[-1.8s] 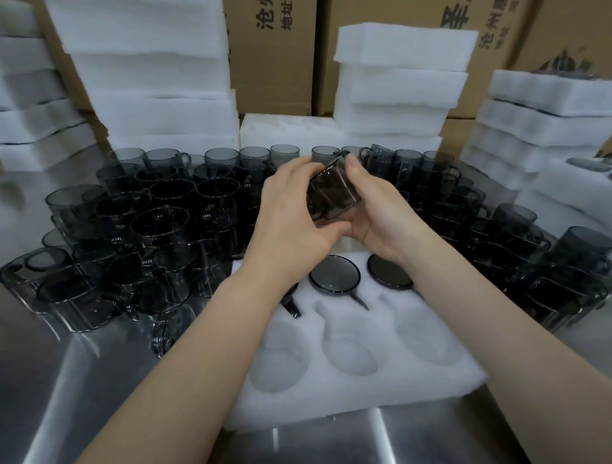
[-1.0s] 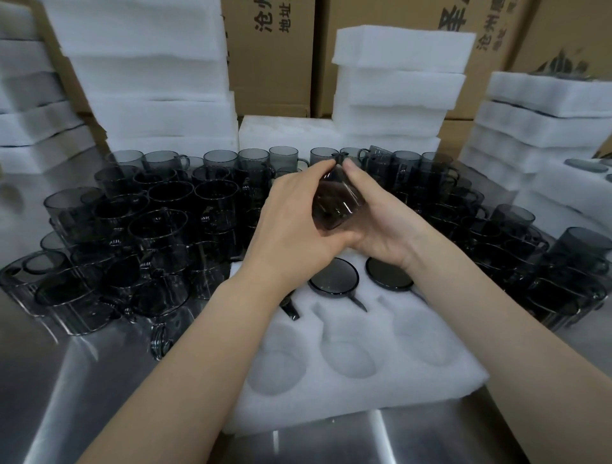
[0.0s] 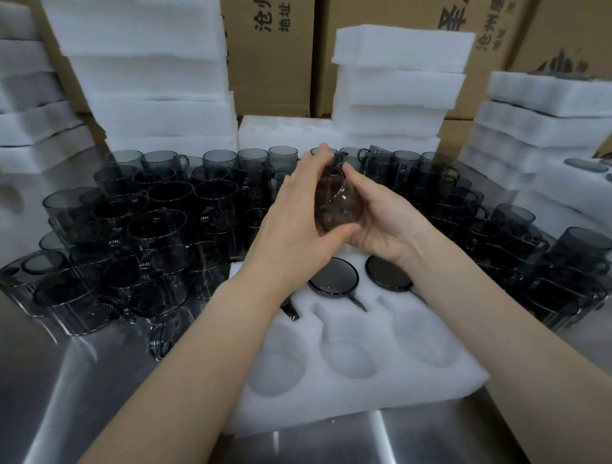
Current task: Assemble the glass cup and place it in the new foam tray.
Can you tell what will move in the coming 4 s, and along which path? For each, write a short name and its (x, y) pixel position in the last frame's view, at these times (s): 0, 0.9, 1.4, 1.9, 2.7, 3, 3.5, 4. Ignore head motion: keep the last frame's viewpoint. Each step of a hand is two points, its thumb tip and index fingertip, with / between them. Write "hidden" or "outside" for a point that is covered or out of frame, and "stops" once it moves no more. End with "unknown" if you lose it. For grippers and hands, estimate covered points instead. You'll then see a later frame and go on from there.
smoky gray glass cup: (337, 200) (314, 186) (312, 181) (319, 182) (318, 187) (298, 274) (264, 340) (256, 350)
left hand: (350, 226)/(333, 151) (334, 201)/(299, 147) (320, 190)/(298, 141) (328, 187)/(302, 142) (308, 169)/(287, 140) (240, 157)/(262, 164) (299, 204)/(313, 218) (297, 206)/(311, 220)
right hand: (339, 166)/(311, 176) (330, 181)/(304, 163) (327, 177)/(315, 176) (333, 182)/(310, 169) (326, 176)/(317, 172) (274, 249)/(274, 219) (223, 366)/(233, 298) (223, 361)/(249, 317)

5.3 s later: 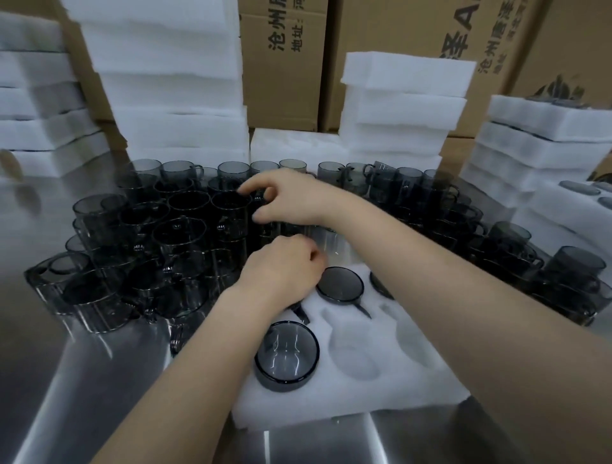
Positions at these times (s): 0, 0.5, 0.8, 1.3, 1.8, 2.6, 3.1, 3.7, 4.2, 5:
smoky gray glass cup: (232, 213) (262, 191) (311, 203) (329, 216) (347, 227) (346, 227) (333, 212) (345, 231) (339, 220) (349, 216)
left hand: (321, 247)/(310, 262) (311, 228)/(302, 241) (335, 219)/(302, 182) (347, 239)/(340, 201) (365, 254)/(339, 213) (364, 253)/(337, 216) (344, 230)/(330, 177) (351, 258)/(354, 213) (350, 239)/(347, 200) (350, 228)/(341, 171)
right hand: (254, 212)/(237, 187) (268, 189)/(266, 188) (316, 205)/(319, 205) (324, 225)/(336, 212) (343, 194)/(357, 216) (327, 218)/(345, 213) (352, 194)/(333, 185) (329, 216)/(347, 212) (353, 211)/(337, 197) (353, 183)/(331, 211)

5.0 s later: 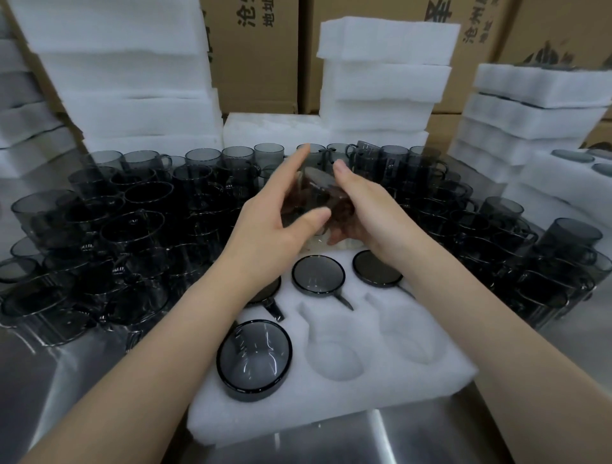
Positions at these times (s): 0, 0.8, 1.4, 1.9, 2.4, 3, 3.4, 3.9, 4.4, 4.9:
smoky gray glass cup: (320, 197) (304, 202) (316, 220) (299, 186) (304, 203) (319, 203) (314, 208) (325, 205) (320, 211) (313, 211)
left hand: (326, 212)/(312, 148) (301, 185)/(295, 176) (323, 232)/(306, 179) (312, 213)/(268, 177) (332, 220)/(305, 165) (333, 231)/(315, 180) (328, 236)/(309, 153) (328, 243)/(339, 160) (338, 236)/(316, 155) (327, 233)/(309, 155)
right hand: (328, 162)/(306, 194) (333, 177)/(333, 203) (332, 164)/(352, 209) (319, 175)/(311, 162) (303, 178)/(295, 170) (333, 163)/(301, 180) (325, 162)/(294, 191) (328, 159)/(280, 180) (316, 174)/(294, 184) (319, 186)/(284, 187)

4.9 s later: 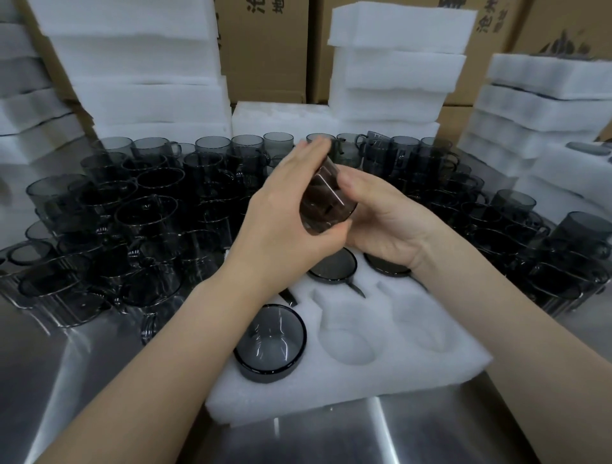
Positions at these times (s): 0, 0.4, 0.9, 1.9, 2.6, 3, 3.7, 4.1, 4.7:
smoky gray glass cup: (327, 198) (334, 199) (337, 196) (324, 177) (320, 194) (331, 189) (340, 298) (351, 309) (332, 302)
left hand: (341, 220)/(324, 141) (339, 228)/(338, 140) (361, 241)/(352, 163) (314, 189)/(301, 133) (347, 217)/(329, 154) (354, 213)/(337, 142) (262, 191)/(282, 174) (328, 239)/(323, 252) (325, 225)/(316, 248)
right hand: (335, 171)/(297, 174) (345, 164)/(316, 167) (326, 161)/(306, 169) (348, 155)/(321, 149) (329, 159)/(301, 162) (342, 150)/(304, 148) (306, 323)/(298, 255) (318, 354)/(312, 272) (294, 320)/(309, 279)

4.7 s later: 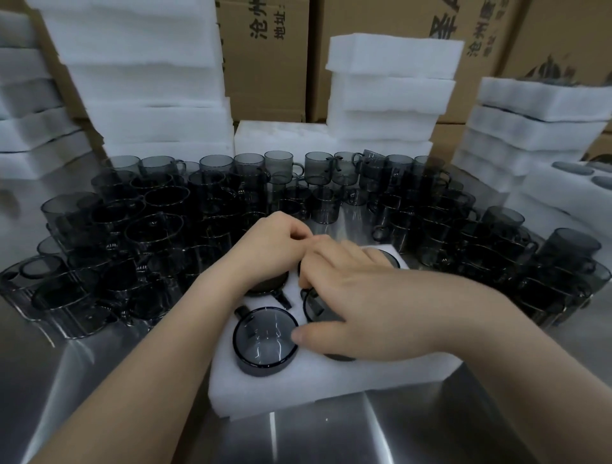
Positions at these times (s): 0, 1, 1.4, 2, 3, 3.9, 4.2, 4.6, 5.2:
smoky gray glass cup: (327, 316) (343, 328) (325, 348) (330, 347) (342, 337) stops
smoky gray glass cup: (324, 205) (324, 205) (324, 205) (324, 205) (330, 207) (325, 222) (312, 210) (308, 217) (296, 193)
left hand: (322, 241)/(314, 263) (319, 226)/(323, 251) (300, 206)/(310, 229) (304, 211)/(314, 234) (320, 223)/(308, 196) (334, 251)/(323, 207) (331, 237)/(312, 199) (333, 247)/(314, 207) (315, 214)/(288, 164)
right hand: (291, 333)/(306, 293) (338, 268)/(315, 246) (281, 286)/(289, 238) (275, 291)/(275, 252) (330, 199)/(340, 212) (318, 188)/(334, 203) (329, 197)/(316, 188) (299, 229)/(318, 202) (324, 190)/(303, 179)

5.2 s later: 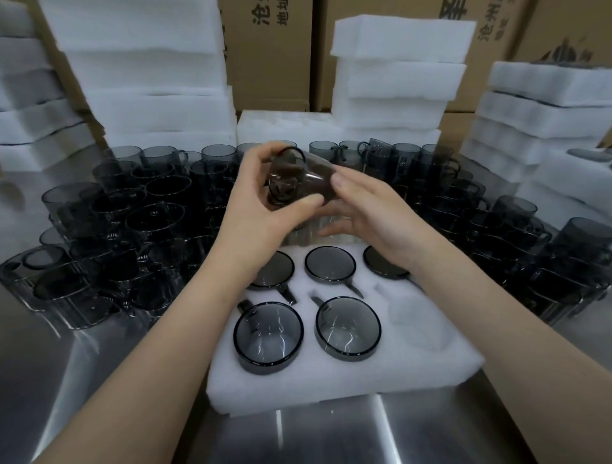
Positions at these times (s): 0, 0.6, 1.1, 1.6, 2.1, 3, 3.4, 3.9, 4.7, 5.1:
smoky gray glass cup: (300, 180) (317, 207) (307, 192) (316, 204) (314, 187) (308, 196) (312, 195) (319, 192) (319, 198) (330, 192)
left hand: (320, 201)/(292, 150) (327, 241)/(330, 179) (316, 230)/(310, 175) (331, 241)/(324, 177) (323, 213)/(316, 161) (303, 194)/(309, 171) (318, 201)/(312, 163) (341, 213)/(328, 159) (353, 226)/(317, 187) (345, 228)/(317, 183)
right hand: (328, 177)/(307, 167) (315, 196)/(331, 186) (325, 205)/(312, 167) (330, 177)/(335, 187) (337, 163)/(338, 204) (350, 162)/(347, 199) (348, 159)/(336, 191) (325, 185)/(313, 172) (326, 172)/(316, 157) (353, 150)/(321, 149)

